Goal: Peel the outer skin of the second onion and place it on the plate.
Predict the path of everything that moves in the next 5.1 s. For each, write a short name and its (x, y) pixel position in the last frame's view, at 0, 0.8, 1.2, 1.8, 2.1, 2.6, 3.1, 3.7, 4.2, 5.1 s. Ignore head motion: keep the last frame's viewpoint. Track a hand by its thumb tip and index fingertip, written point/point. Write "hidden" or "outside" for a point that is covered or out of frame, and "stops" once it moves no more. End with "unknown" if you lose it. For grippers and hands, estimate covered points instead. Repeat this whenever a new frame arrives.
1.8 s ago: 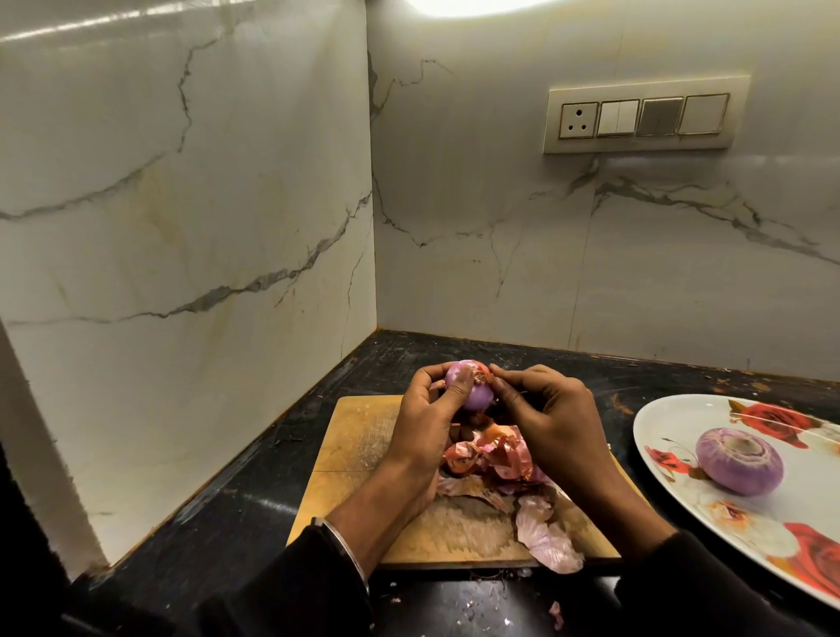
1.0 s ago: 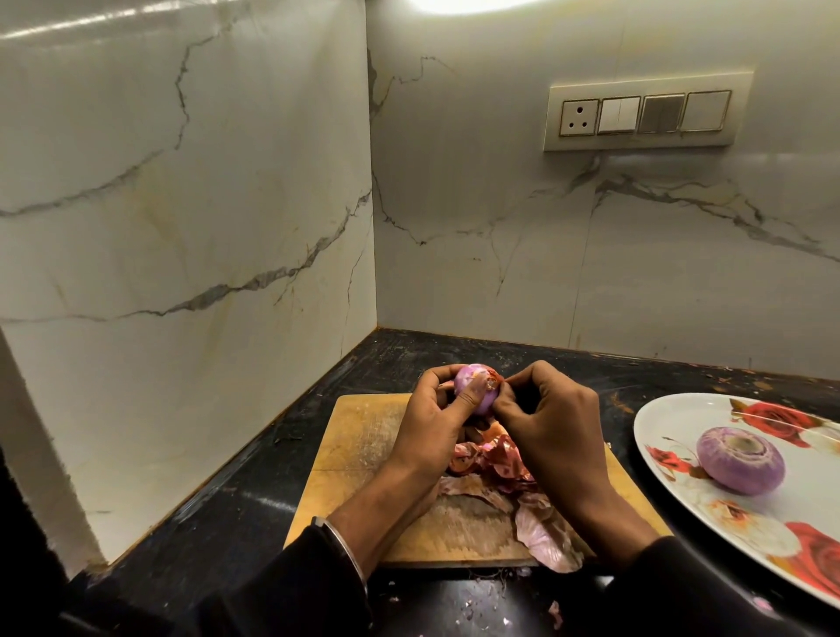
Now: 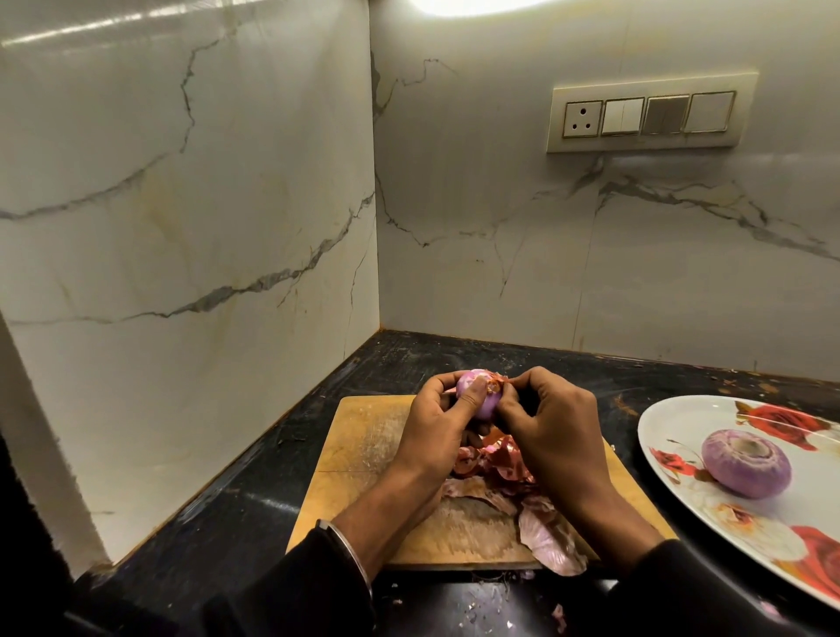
small purple onion: (479, 393) (482, 395) (487, 394) (479, 391) (481, 391) (472, 385) (470, 387) (479, 390) (479, 388) (473, 377)
left hand: (480, 382)/(479, 377) (483, 381)/(487, 377) (477, 378)/(485, 376) (464, 376)/(476, 374) (464, 376)/(482, 376) (457, 372)/(468, 363) (465, 372)/(468, 373) (481, 381)/(475, 372) (477, 382)/(474, 368) (462, 365)/(478, 363)
right hand: (497, 391)/(500, 394) (503, 381)/(502, 389) (518, 374)/(512, 379) (506, 374)/(499, 367) (511, 381)/(508, 376) (523, 387)/(505, 386) (495, 388)/(491, 370) (501, 387)/(498, 378) (501, 385)/(500, 374) (518, 385)/(502, 372)

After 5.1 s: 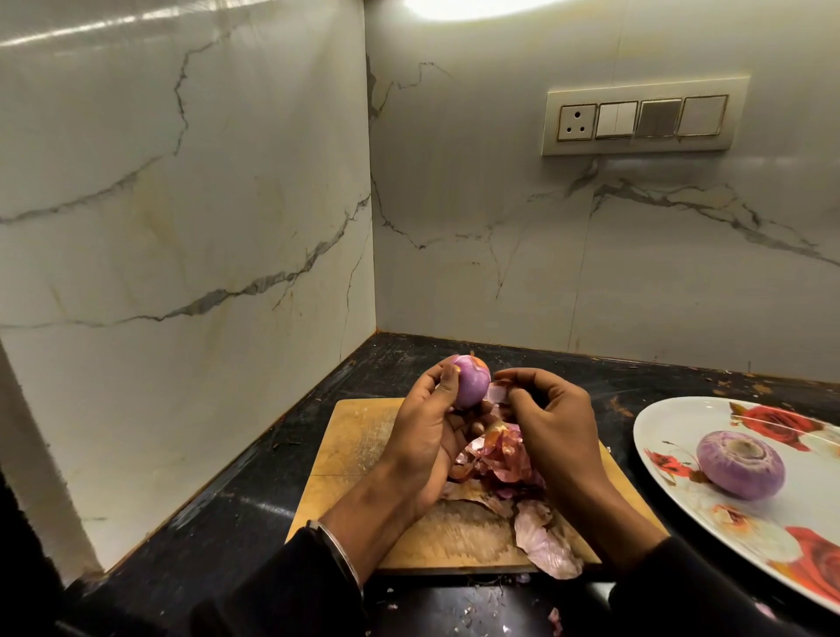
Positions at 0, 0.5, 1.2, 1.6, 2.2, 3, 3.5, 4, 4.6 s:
left hand: (457, 368)/(473, 366) (460, 372)/(480, 372) (465, 378)/(462, 365) (477, 386)/(462, 367) (477, 386)/(470, 368) (472, 380)/(483, 374) (462, 371)/(473, 364) (458, 370)/(471, 368) (470, 376)/(476, 370)
right hand: (513, 388)/(497, 374) (497, 390)/(497, 379) (484, 382)/(490, 361) (492, 383)/(488, 368) (504, 386)/(497, 373) (517, 375)/(500, 382) (519, 394)/(496, 383) (493, 383)/(488, 364) (505, 383)/(501, 381)

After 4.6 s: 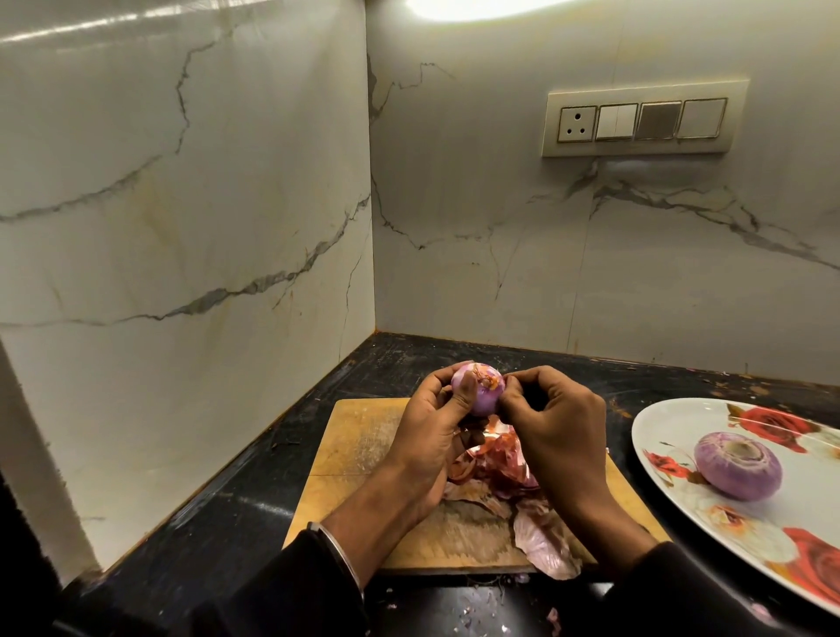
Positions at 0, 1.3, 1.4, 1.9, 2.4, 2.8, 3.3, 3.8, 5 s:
small purple onion: (478, 389) (472, 384) (469, 388) (476, 392) (466, 399) (462, 400) (463, 393) (460, 380) (466, 385)
left hand: (470, 376)/(476, 371) (456, 368)/(474, 356) (465, 371)/(479, 359) (477, 374)/(491, 375) (471, 378)/(480, 390) (468, 375)/(483, 395) (460, 367)/(479, 383) (452, 358)/(474, 370) (449, 360)/(485, 376)
right hand: (505, 384)/(501, 382) (474, 398)/(490, 370) (474, 400)/(489, 372) (476, 403)/(492, 389) (470, 412)/(483, 403) (473, 410)/(480, 403) (471, 398)/(486, 394) (485, 385)/(491, 381) (492, 397)/(495, 386)

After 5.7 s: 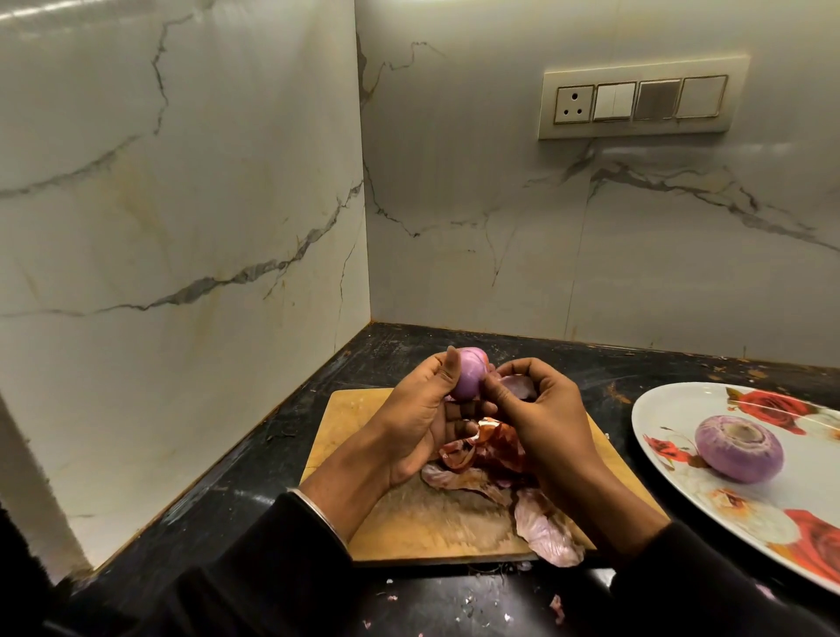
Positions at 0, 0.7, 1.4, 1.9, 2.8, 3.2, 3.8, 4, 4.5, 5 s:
left hand: (460, 350)/(482, 360) (461, 357)/(480, 351) (470, 372)/(469, 345) (479, 386)/(476, 355) (482, 385)/(477, 351) (481, 390)/(476, 353) (488, 396)/(484, 357) (487, 396)/(480, 350) (490, 407)/(485, 357) (490, 406)/(477, 356)
right hand: (485, 377)/(493, 377) (505, 381)/(498, 379) (487, 368)/(496, 344) (494, 371)/(486, 352) (499, 368)/(490, 352) (496, 369)/(487, 360) (500, 373)/(494, 377) (502, 367)/(494, 360) (496, 376)/(492, 369) (497, 374)/(491, 372)

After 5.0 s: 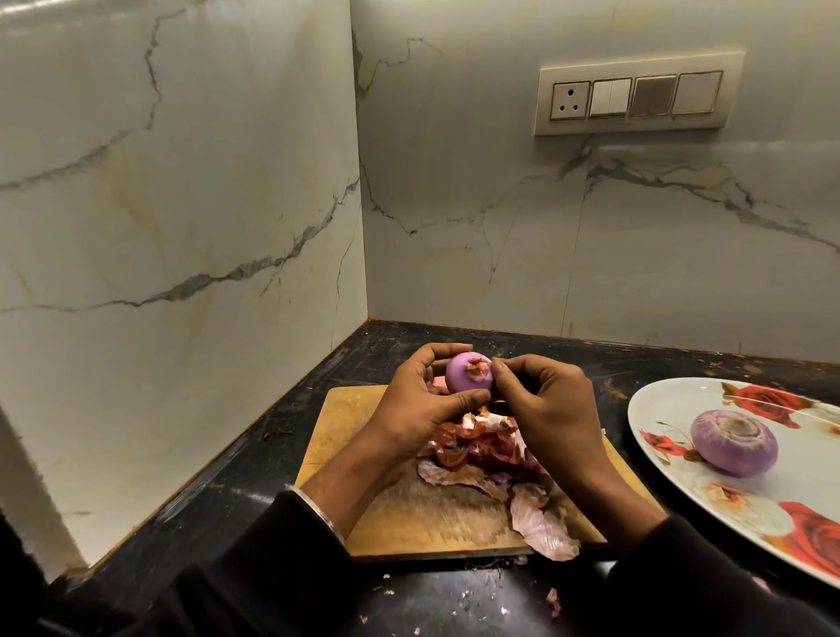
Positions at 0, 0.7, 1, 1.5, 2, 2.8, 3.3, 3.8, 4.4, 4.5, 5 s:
small purple onion: (470, 376) (472, 372) (472, 370) (475, 372) (475, 365) (464, 353) (467, 366) (465, 356) (463, 352) (459, 354) (456, 356)
left hand: (486, 402)/(473, 352) (483, 393)/(473, 350) (483, 390)/(474, 349) (485, 392)/(476, 351) (480, 378)/(477, 342) (451, 350)/(472, 346) (457, 344)/(471, 363) (447, 341)/(475, 355) (459, 357)/(459, 334) (462, 364)/(456, 331) (462, 366)/(453, 333)
right hand: (493, 370)/(488, 367) (498, 360)/(495, 352) (501, 363)/(492, 352) (503, 362)/(498, 354) (503, 362)/(500, 347) (509, 376)/(492, 363) (480, 369)/(487, 391) (485, 361)/(478, 379) (485, 383)/(483, 375) (483, 390)/(481, 373) (506, 392)/(507, 337)

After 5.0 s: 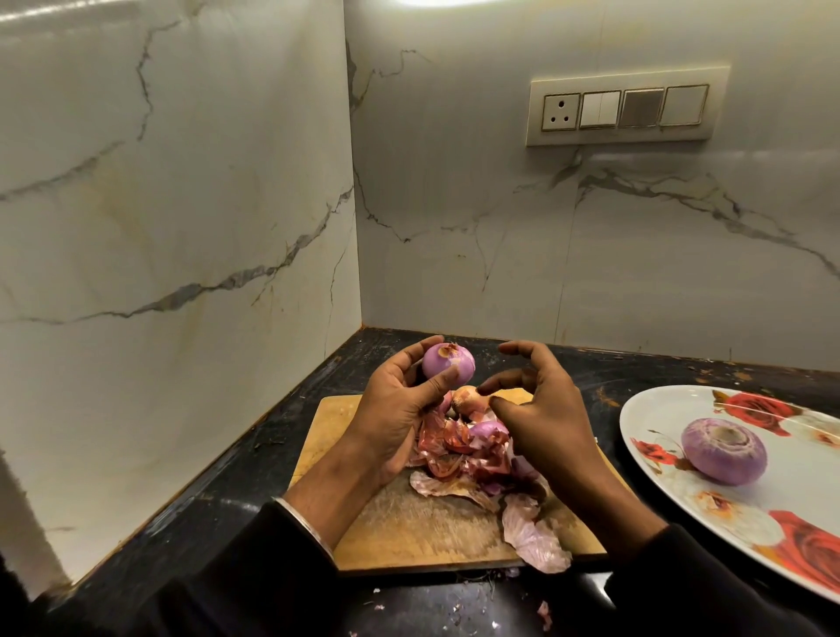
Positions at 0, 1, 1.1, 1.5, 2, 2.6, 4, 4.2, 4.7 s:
small purple onion: (448, 365) (475, 384) (477, 386) (466, 382) (463, 379) (472, 384) (464, 390) stops
left hand: (454, 376)/(445, 342) (471, 382)/(478, 355) (467, 375)/(481, 358) (454, 371)/(468, 360) (459, 370)/(465, 356) (453, 365)/(477, 375) (462, 371)/(482, 378) (462, 367)/(485, 382) (459, 369)/(467, 370)
right hand: (497, 401)/(499, 346) (497, 369)/(490, 372) (501, 365)/(490, 374) (495, 365)/(488, 367) (486, 373)/(487, 367) (500, 388)/(489, 383) (475, 390)/(474, 385) (472, 388)/(470, 385) (483, 375)/(476, 367)

